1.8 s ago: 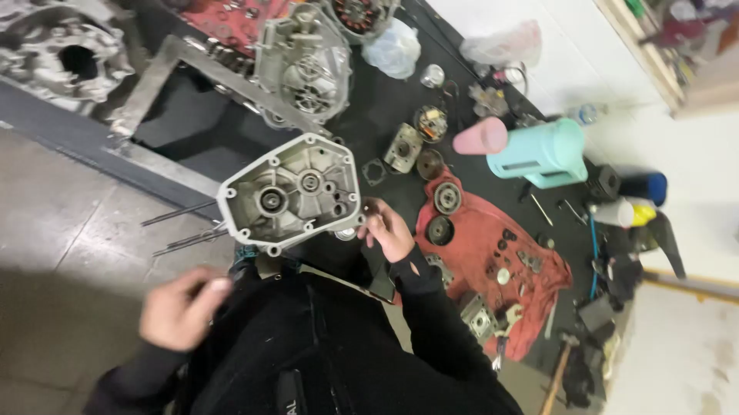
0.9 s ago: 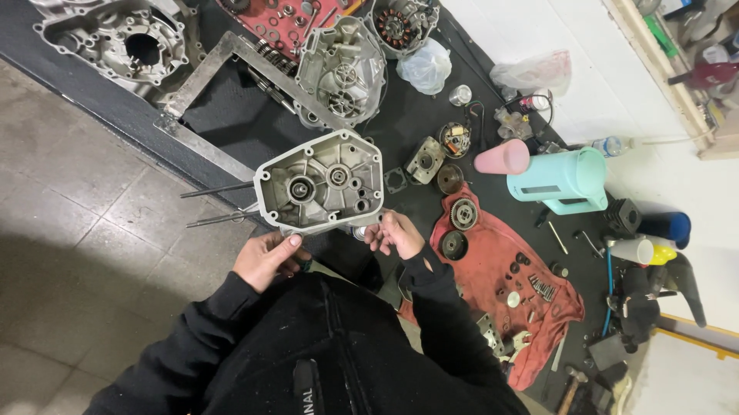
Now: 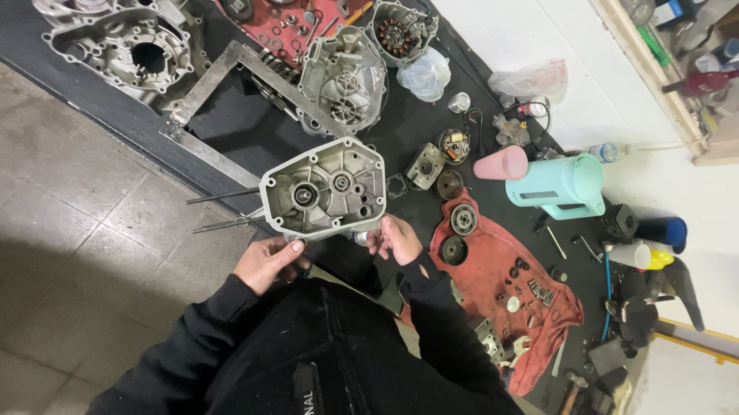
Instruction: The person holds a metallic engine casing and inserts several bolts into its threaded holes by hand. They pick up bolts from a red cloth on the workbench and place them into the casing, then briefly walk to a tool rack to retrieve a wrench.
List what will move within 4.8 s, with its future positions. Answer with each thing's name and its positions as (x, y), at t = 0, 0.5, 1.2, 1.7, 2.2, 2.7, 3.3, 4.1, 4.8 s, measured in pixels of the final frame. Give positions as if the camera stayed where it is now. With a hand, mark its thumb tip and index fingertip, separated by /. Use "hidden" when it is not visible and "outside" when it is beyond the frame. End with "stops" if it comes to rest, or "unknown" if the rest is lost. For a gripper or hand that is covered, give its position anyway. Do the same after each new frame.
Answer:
left hand: (298, 244)/(304, 251) (217, 157)/(226, 145) (262, 167)/(277, 165) (272, 179)/(278, 163) (223, 234)/(212, 230) (304, 248)/(313, 255) (298, 247)/(308, 257) stops
right hand: (388, 216)/(369, 226) (393, 156)/(375, 151) (377, 142)/(363, 155) (372, 141)/(356, 158) (374, 143)/(357, 156) (386, 155)/(364, 160) (375, 165)/(368, 153) (386, 223)/(369, 233) (385, 219)/(367, 231)

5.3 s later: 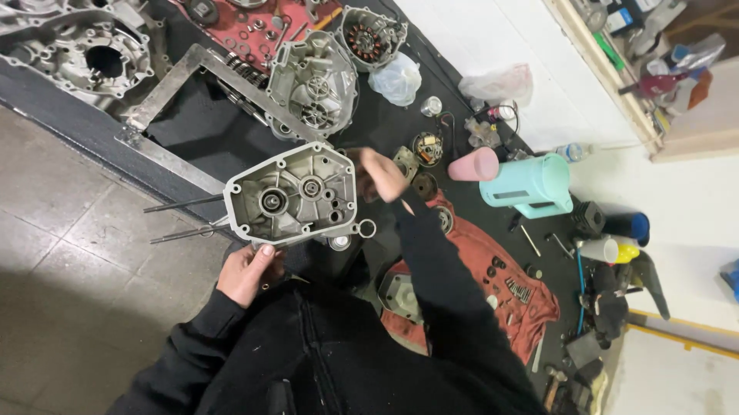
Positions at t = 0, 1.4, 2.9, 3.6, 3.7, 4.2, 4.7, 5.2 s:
right hand: (374, 149)/(352, 150) (353, 154)/(334, 158) (287, 151)/(285, 154) (349, 159)/(338, 172) (350, 156)/(338, 165) (351, 157)/(337, 166) (361, 223)/(346, 237) (390, 195)/(371, 196)

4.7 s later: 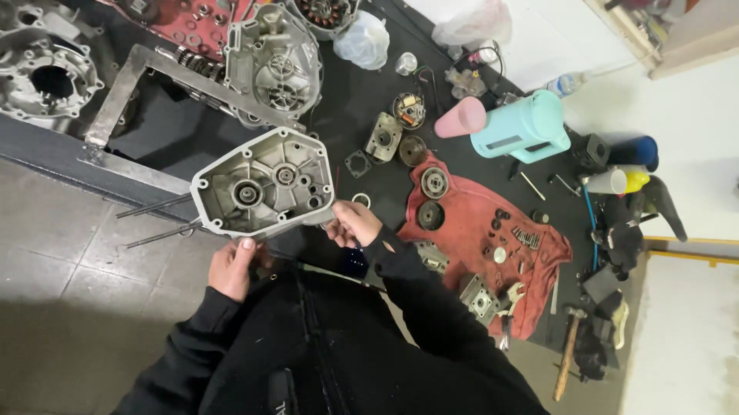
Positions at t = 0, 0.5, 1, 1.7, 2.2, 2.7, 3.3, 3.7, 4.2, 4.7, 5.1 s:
silver engine casing with long studs: (263, 183) (265, 188) (271, 188) (266, 191) (284, 186) (300, 202) (275, 177) (297, 181) stops
left hand: (248, 240)/(263, 253) (246, 240)/(260, 254) (249, 242)/(260, 256) (246, 247)/(263, 257) (224, 297)/(210, 265) (204, 243)/(204, 186) (180, 218)/(193, 187) (242, 157)/(257, 105) (339, 172)/(355, 131) (343, 163)/(357, 127) (338, 167)/(355, 130)
right hand: (337, 202)/(326, 220) (361, 168)/(345, 172) (311, 134)/(301, 145) (321, 133)/(305, 149) (321, 180)/(339, 151) (355, 201)/(367, 187) (349, 214)/(356, 202) (307, 238)/(276, 239) (293, 232)/(273, 239) (287, 230)/(275, 235) (314, 233)/(305, 242)

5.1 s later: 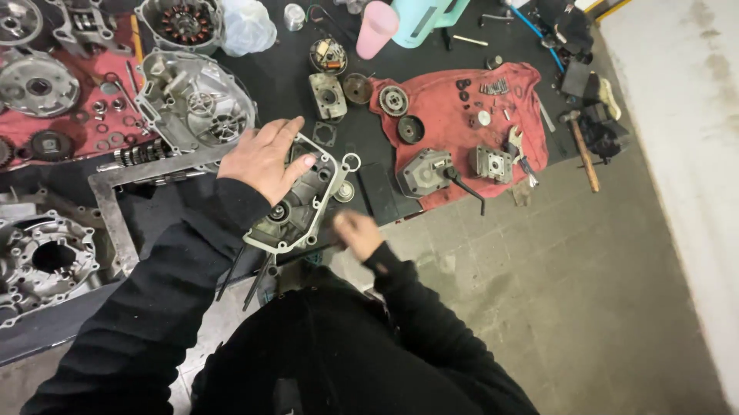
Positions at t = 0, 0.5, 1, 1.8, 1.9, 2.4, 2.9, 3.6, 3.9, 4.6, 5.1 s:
silver engine casing with long studs: (293, 195) (289, 190) (285, 192) (289, 183) (290, 188) (284, 183) (286, 185) (266, 188) (273, 192) (277, 188) (276, 186)
left hand: (310, 160)/(296, 117) (308, 156)/(296, 115) (307, 156)/(296, 114) (311, 154)/(295, 109) (313, 159)/(295, 115) (303, 155)/(282, 109) (307, 159)/(288, 112) (264, 132)/(253, 98) (256, 123)/(264, 149) (269, 120)/(270, 138) (267, 118)/(268, 138)
right hand: (337, 218)/(336, 230) (340, 157)/(340, 183) (340, 158)/(335, 173) (341, 151)/(333, 167) (341, 146)/(338, 166) (334, 203)/(335, 222) (307, 225)/(303, 238) (331, 203)/(330, 219) (333, 156)/(333, 172) (335, 153)/(332, 170) (307, 222)/(296, 225)

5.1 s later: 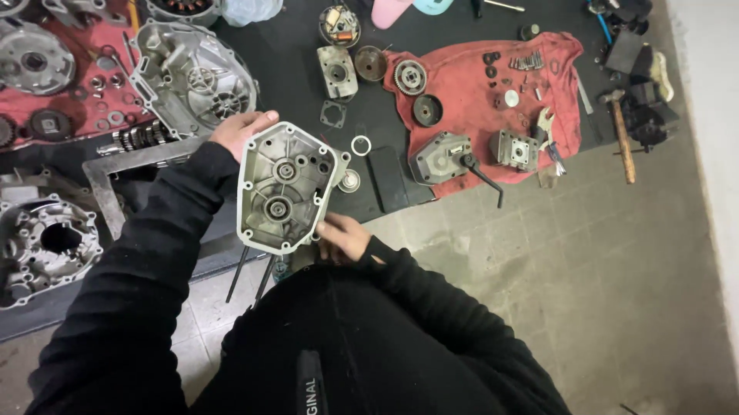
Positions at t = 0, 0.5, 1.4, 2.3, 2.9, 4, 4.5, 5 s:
right hand: (316, 227)/(306, 227) (318, 224)/(308, 218) (334, 185)/(317, 184) (328, 221)/(336, 203) (327, 223)/(314, 220) (347, 187)/(328, 199) (326, 228)/(318, 222) (328, 221)/(322, 227)

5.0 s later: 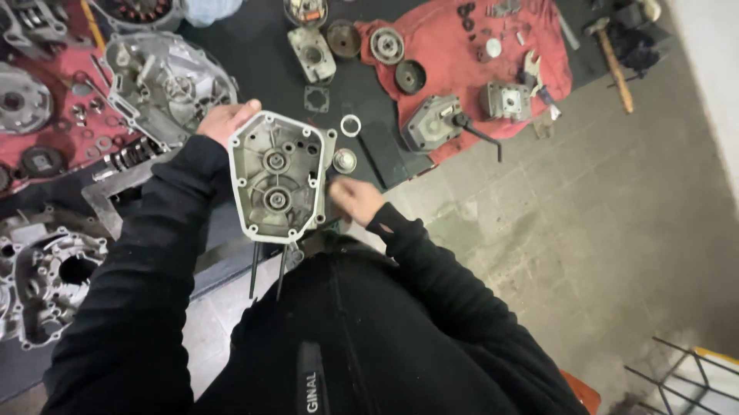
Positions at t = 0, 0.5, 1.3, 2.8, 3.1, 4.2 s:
right hand: (327, 192)/(323, 200) (332, 134)/(323, 149) (321, 199)/(311, 196) (319, 221)/(312, 228) (336, 158)/(322, 172) (321, 204)/(313, 209)

